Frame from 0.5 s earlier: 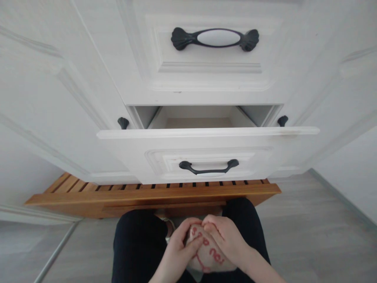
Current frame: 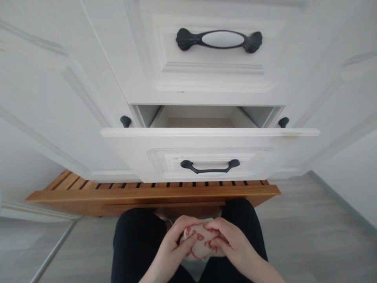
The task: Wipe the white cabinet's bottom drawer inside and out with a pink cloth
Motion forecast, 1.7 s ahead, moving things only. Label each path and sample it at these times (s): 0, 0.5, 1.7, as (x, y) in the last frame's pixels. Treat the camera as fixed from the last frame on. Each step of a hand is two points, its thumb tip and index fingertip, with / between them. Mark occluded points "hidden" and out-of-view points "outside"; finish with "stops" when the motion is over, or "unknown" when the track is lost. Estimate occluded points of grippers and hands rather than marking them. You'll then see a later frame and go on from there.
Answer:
pink patterned cloth: (200, 242) (197, 249) (202, 250)
left hand: (195, 236)/(198, 224) (189, 223)/(194, 224) (201, 248)/(201, 238)
right hand: (210, 243)/(205, 235) (212, 242)/(210, 245) (212, 248)/(203, 220)

